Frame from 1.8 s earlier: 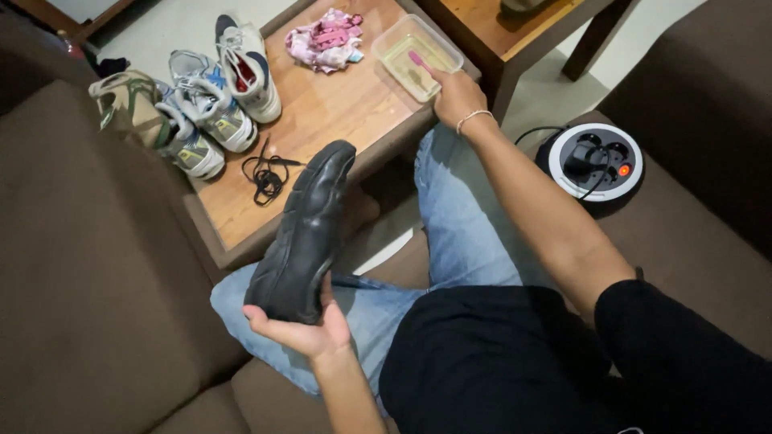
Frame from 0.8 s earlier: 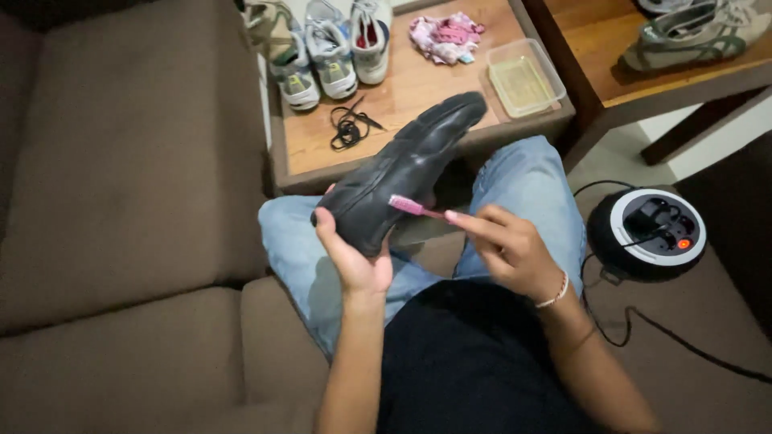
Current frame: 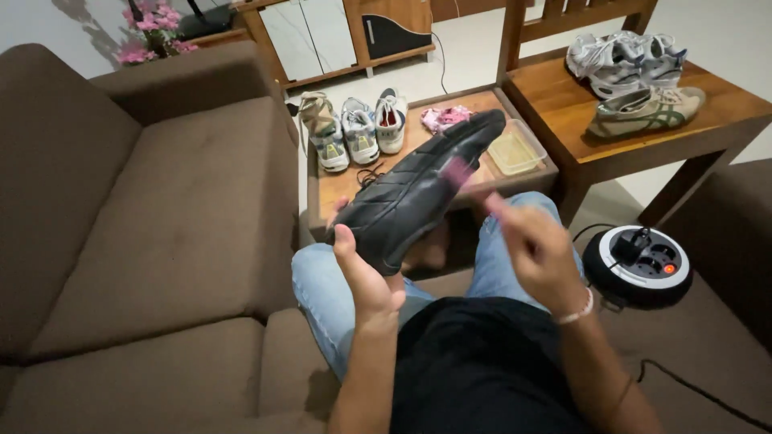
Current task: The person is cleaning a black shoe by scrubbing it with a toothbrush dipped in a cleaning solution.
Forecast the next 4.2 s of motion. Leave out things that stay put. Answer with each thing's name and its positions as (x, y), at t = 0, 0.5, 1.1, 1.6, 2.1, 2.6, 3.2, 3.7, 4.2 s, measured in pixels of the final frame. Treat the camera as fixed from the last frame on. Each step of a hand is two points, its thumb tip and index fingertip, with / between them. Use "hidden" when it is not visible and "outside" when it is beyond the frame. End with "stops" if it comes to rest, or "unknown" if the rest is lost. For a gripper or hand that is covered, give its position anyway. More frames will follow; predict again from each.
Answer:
black leather shoe: (414, 190) (415, 193) (413, 193) (414, 196) (416, 197) (414, 194) (423, 183) (424, 188) (430, 182)
pink toothbrush: (489, 201) (496, 198) (500, 194) (501, 195) (479, 210) (456, 247) (465, 222) (455, 238) (507, 196)
left hand: (331, 221)/(342, 194) (337, 222)/(344, 195) (328, 226)/(342, 191) (338, 236)/(337, 194) (349, 242)/(340, 197) (330, 239)/(338, 196) (341, 225)/(368, 196) (388, 222)/(360, 190) (395, 227)/(363, 188)
right hand: (502, 221)/(482, 199) (507, 218)/(495, 191) (507, 215)/(493, 196) (512, 217)/(500, 190) (491, 227)/(473, 203) (477, 256)/(457, 240) (484, 240)/(465, 219) (477, 252)/(456, 235) (517, 217)/(508, 190)

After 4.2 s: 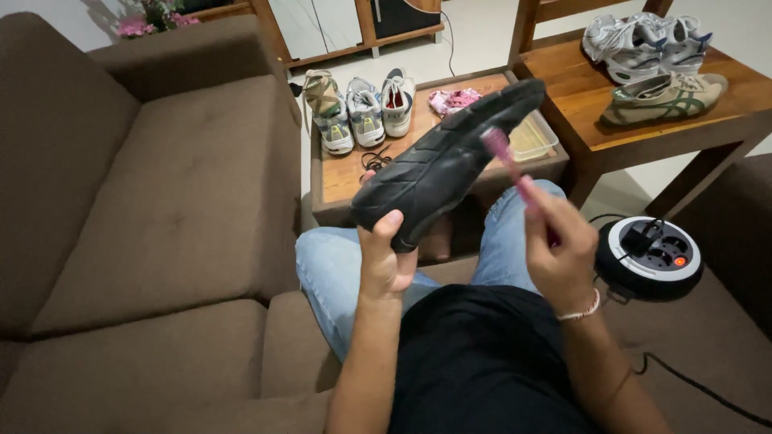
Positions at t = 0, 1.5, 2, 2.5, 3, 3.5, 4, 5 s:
pink toothbrush: (521, 181) (473, 209) (472, 200) (481, 197) (469, 204) (523, 171) (515, 182) (484, 214)
left hand: (403, 210)/(371, 168) (415, 218)/(368, 172) (398, 216)/(372, 173) (357, 213)/(369, 172) (343, 215)/(360, 174) (338, 217)/(356, 174) (334, 215)/(363, 173) (332, 215)/(365, 174)
right hand: (530, 203)/(523, 175) (491, 230)/(473, 202) (498, 227)/(474, 202) (503, 222)/(480, 196) (491, 229)/(468, 202) (532, 198)/(524, 168) (524, 202)/(511, 178) (497, 224)/(482, 209)

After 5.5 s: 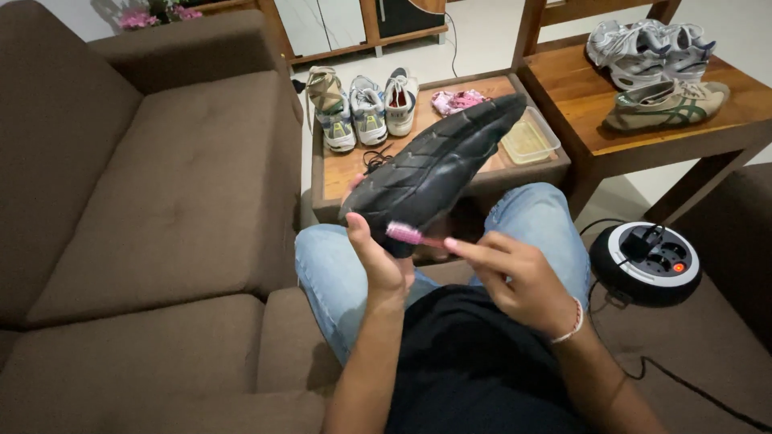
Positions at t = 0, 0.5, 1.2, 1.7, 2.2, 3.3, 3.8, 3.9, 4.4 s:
pink toothbrush: (444, 245) (449, 250) (495, 204) (534, 171) (533, 178) (505, 190) (485, 203) (457, 241) (514, 201)
left hand: (344, 211)/(358, 174) (347, 219)/(354, 177) (340, 221)/(352, 174) (333, 216)/(359, 172) (322, 211)/(368, 173) (340, 205)/(373, 172) (345, 210)/(365, 171) stops
right hand: (471, 256)/(445, 240) (476, 256)/(449, 243) (506, 225)/(491, 202) (540, 196)/(534, 167) (541, 197)/(535, 170) (515, 209)/(503, 181) (495, 227)/(478, 203) (485, 251)/(459, 235) (532, 226)/(512, 201)

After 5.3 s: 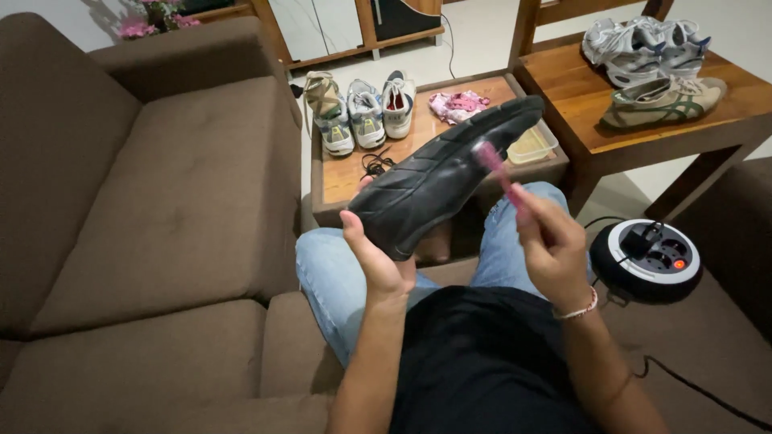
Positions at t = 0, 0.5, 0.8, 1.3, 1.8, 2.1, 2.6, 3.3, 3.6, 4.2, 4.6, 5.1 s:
pink toothbrush: (511, 192) (513, 195) (536, 179) (549, 170) (476, 207) (475, 206) (540, 172) (473, 239) (462, 231) (516, 186) stops
left hand: (339, 211)/(366, 172) (344, 214)/(368, 174) (345, 212)/(371, 176) (349, 211)/(375, 178) (352, 214)/(373, 179) (358, 219)/(370, 180) (360, 222)/(373, 177) (348, 218)/(364, 176) (355, 221)/(366, 181) (351, 221)/(365, 178) (341, 217)/(371, 179) (336, 212)/(376, 180)
right hand: (521, 211)/(512, 185) (522, 215)/(508, 192) (547, 202)/(537, 175) (558, 197)/(551, 166) (490, 230)/(469, 200) (489, 228)/(472, 202) (548, 196)/(538, 170) (491, 246)/(472, 235) (479, 245)/(458, 228) (516, 216)/(498, 203) (530, 214)/(518, 196) (525, 211)/(514, 195)

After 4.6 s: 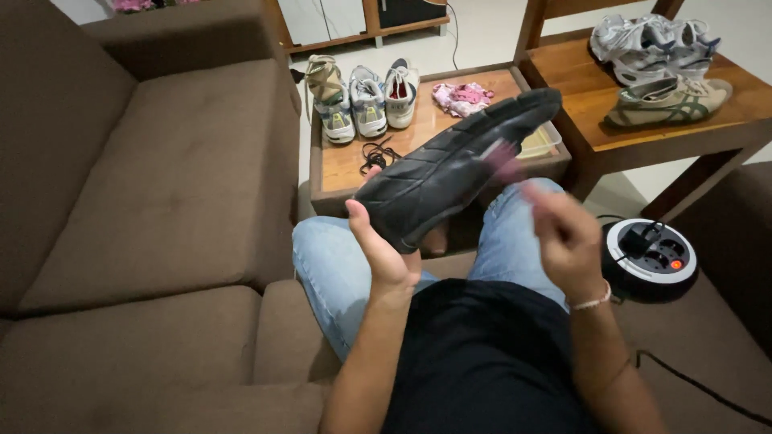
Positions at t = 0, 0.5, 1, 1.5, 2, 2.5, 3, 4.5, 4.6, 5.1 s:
black leather shoe: (450, 166) (449, 167) (452, 168) (458, 175) stops
pink toothbrush: (526, 188) (525, 184) (510, 198) (504, 207) (503, 208) (468, 249) (475, 237) (473, 212) (471, 222) (464, 234)
left hand: (345, 205)/(375, 167) (339, 200)/(381, 169) (345, 202)/(381, 168) (361, 202)/(387, 168) (363, 203)/(387, 170) (385, 216)/(380, 175) (383, 216)/(380, 175) (362, 219)/(377, 171) stops
right hand: (536, 209)/(525, 190) (531, 206)/(522, 189) (518, 214)/(507, 208) (515, 226)/(507, 207) (516, 225)/(506, 210) (484, 257)/(467, 242) (492, 247)/(475, 229) (492, 229)/(477, 207) (488, 242)/(469, 222) (486, 245)/(463, 228)

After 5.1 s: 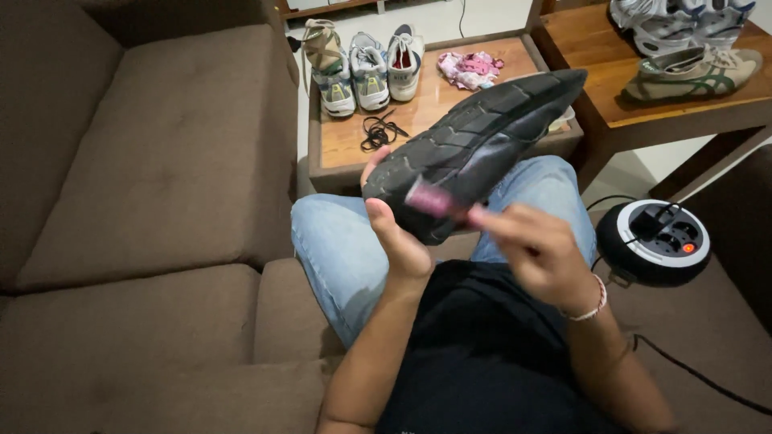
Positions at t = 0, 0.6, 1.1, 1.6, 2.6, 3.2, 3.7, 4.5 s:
black leather shoe: (467, 153) (461, 152) (460, 151) (452, 148) (457, 149) (458, 153) (456, 149) (454, 142)
pink toothbrush: (470, 216) (493, 178) (509, 168) (521, 169) (514, 176) (495, 208) (508, 197) (502, 192)
left hand: (365, 200)/(383, 151) (364, 198)/(378, 147) (363, 201)/(375, 149) (353, 202)/(370, 149) (358, 200)/(371, 147) (356, 202)/(375, 150) (345, 198)/(371, 149) (336, 183)/(379, 151)
right hand: (493, 228)/(470, 209) (510, 199)/(492, 173) (527, 191)/(511, 164) (534, 191)/(519, 161) (527, 198)/(515, 170) (514, 218)/(493, 206) (526, 209)/(510, 205) (521, 202)/(508, 185)

